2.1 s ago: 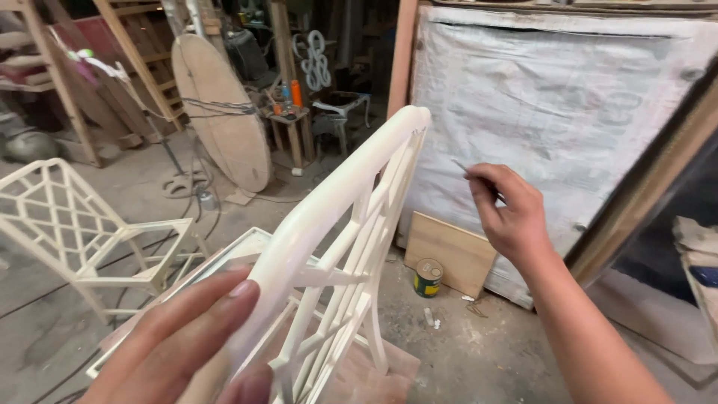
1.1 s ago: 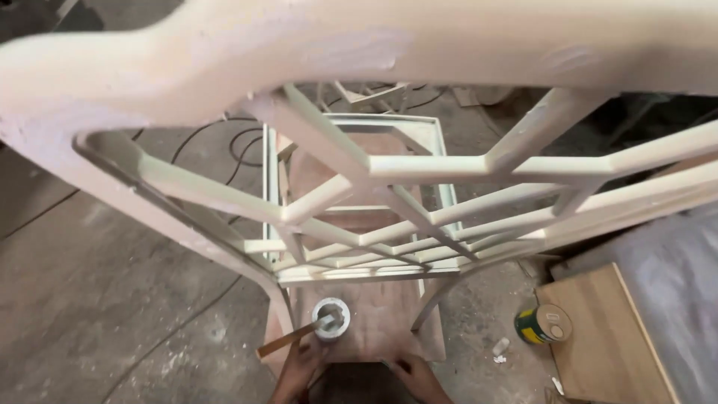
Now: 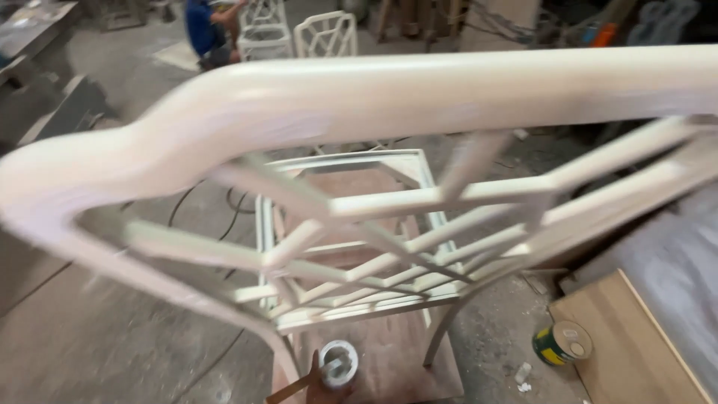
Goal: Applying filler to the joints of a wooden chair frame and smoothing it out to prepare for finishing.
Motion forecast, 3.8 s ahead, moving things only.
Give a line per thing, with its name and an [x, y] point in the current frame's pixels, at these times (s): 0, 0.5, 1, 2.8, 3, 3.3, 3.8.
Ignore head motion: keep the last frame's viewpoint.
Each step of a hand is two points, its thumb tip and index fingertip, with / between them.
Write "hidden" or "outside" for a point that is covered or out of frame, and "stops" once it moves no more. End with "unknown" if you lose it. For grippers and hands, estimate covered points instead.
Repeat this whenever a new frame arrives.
cream wooden lattice-back chair frame: [353, 241] [353, 241] [353, 241] [353, 241] [353, 241] [353, 241] [394, 241]
small open can of filler: hidden hidden outside [386, 176] stops
long flat stirring stick: hidden hidden [523, 359] [368, 155] [365, 148] stops

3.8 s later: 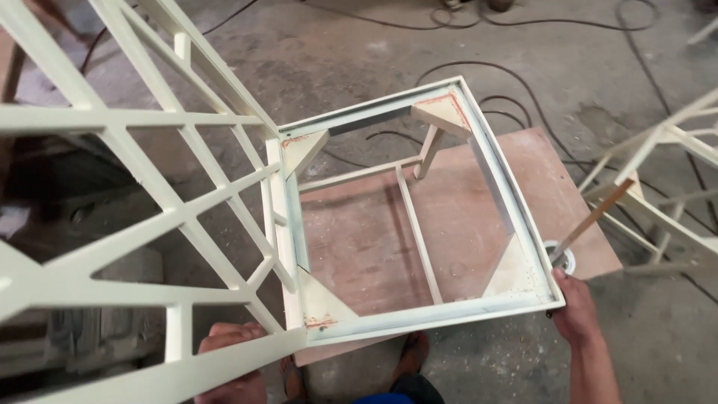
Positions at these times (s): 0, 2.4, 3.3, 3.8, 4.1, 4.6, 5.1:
cream wooden lattice-back chair frame: [309, 230] [395, 156] [449, 148] [408, 124] stops
small open can of filler: [559, 260] [548, 263] [406, 291] [300, 313] [304, 244] [323, 234] [323, 232]
long flat stirring stick: [592, 219] [576, 226] [484, 307] [376, 402] [239, 206] [282, 186] [259, 159]
left hand: [205, 395]/[251, 340] [344, 225]/[325, 206] [395, 220]/[357, 186] [254, 290]/[290, 269] [255, 235]/[277, 233] [301, 205]/[308, 210] [275, 181]/[285, 188]

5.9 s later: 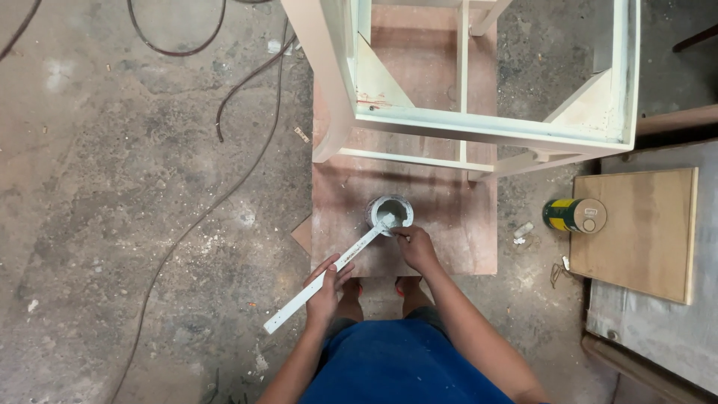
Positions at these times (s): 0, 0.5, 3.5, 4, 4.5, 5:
cream wooden lattice-back chair frame: [415, 67] [415, 67] outside outside outside outside
long flat stirring stick: [329, 275] [375, 219] hidden hidden [613, 144] [613, 144]
small dark-handled putty knife: [399, 233] [453, 251] [463, 229] [576, 124] [654, 17] [629, 51]
left hand: [332, 265]/[338, 253] [376, 212]/[378, 208] outside outside outside outside
right hand: [402, 234]/[395, 228] [454, 250]/[444, 242] [461, 232]/[460, 228] [570, 120]/[563, 110] [646, 19]/outside [621, 61]/[629, 38]

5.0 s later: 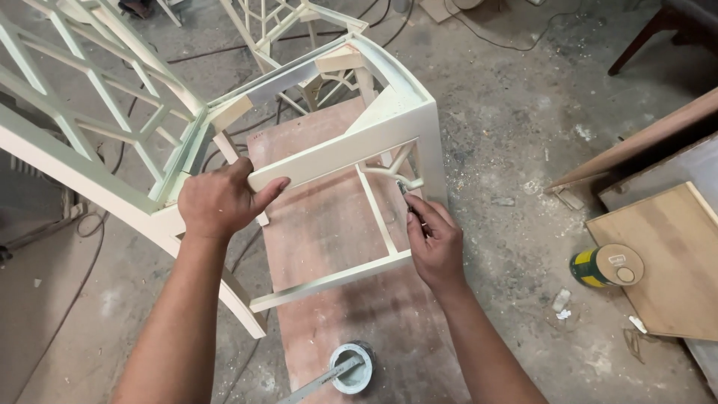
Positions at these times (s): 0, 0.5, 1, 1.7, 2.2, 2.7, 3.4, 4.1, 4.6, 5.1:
cream wooden lattice-back chair frame: [258, 151] [257, 148] [261, 148] [261, 146] [262, 155] [266, 157] [264, 169] [277, 175] stops
small dark-handled putty knife: [413, 205] [400, 187] [402, 184] [396, 196] [404, 200] [395, 205] [415, 237] [420, 230] [427, 226] [421, 246]
left hand: [282, 182]/[243, 182] [281, 172]/[242, 172] [280, 175]/[242, 175] [281, 179]/[241, 179] [286, 189]/[247, 190] [287, 193]/[248, 192] [296, 217]/[255, 215] [290, 214]/[243, 223] stops
right hand: [411, 214]/[405, 196] [404, 198]/[396, 181] [404, 198]/[396, 181] [400, 209]/[391, 192] [406, 210]/[400, 187] [400, 213]/[396, 191] [414, 249]/[410, 233] [415, 238]/[422, 217] [423, 235]/[421, 219] [410, 244]/[417, 225]

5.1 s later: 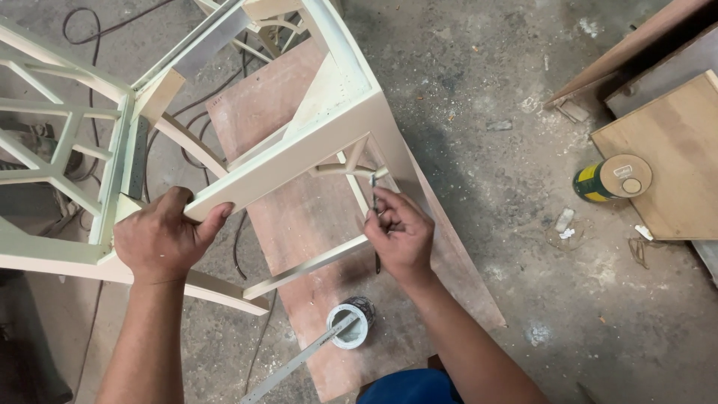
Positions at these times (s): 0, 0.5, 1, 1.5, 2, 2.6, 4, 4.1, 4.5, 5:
cream wooden lattice-back chair frame: [208, 163] [206, 162] [207, 163] [206, 159] [202, 146] [233, 110] [225, 104] stops
small dark-handled putty knife: [376, 215] [380, 225] [391, 203] [376, 227] [372, 203] [405, 124] [384, 78] [383, 73] [384, 69] [388, 85]
left hand: [228, 205]/[182, 218] [228, 204]/[183, 219] [238, 214]/[192, 226] [229, 206]/[183, 221] [213, 185]/[166, 197] [173, 112]/[123, 138] [147, 85]/[123, 121] [147, 86]/[120, 122] [147, 87]/[115, 125] [143, 84]/[117, 117]
right hand: [365, 215]/[368, 193] [371, 219]/[371, 192] [385, 212]/[381, 191] [370, 228]/[370, 203] [366, 201]/[371, 190] [405, 130]/[407, 119] [407, 77]/[362, 80] [396, 73]/[363, 74] [399, 67]/[361, 71] [391, 86]/[361, 85]

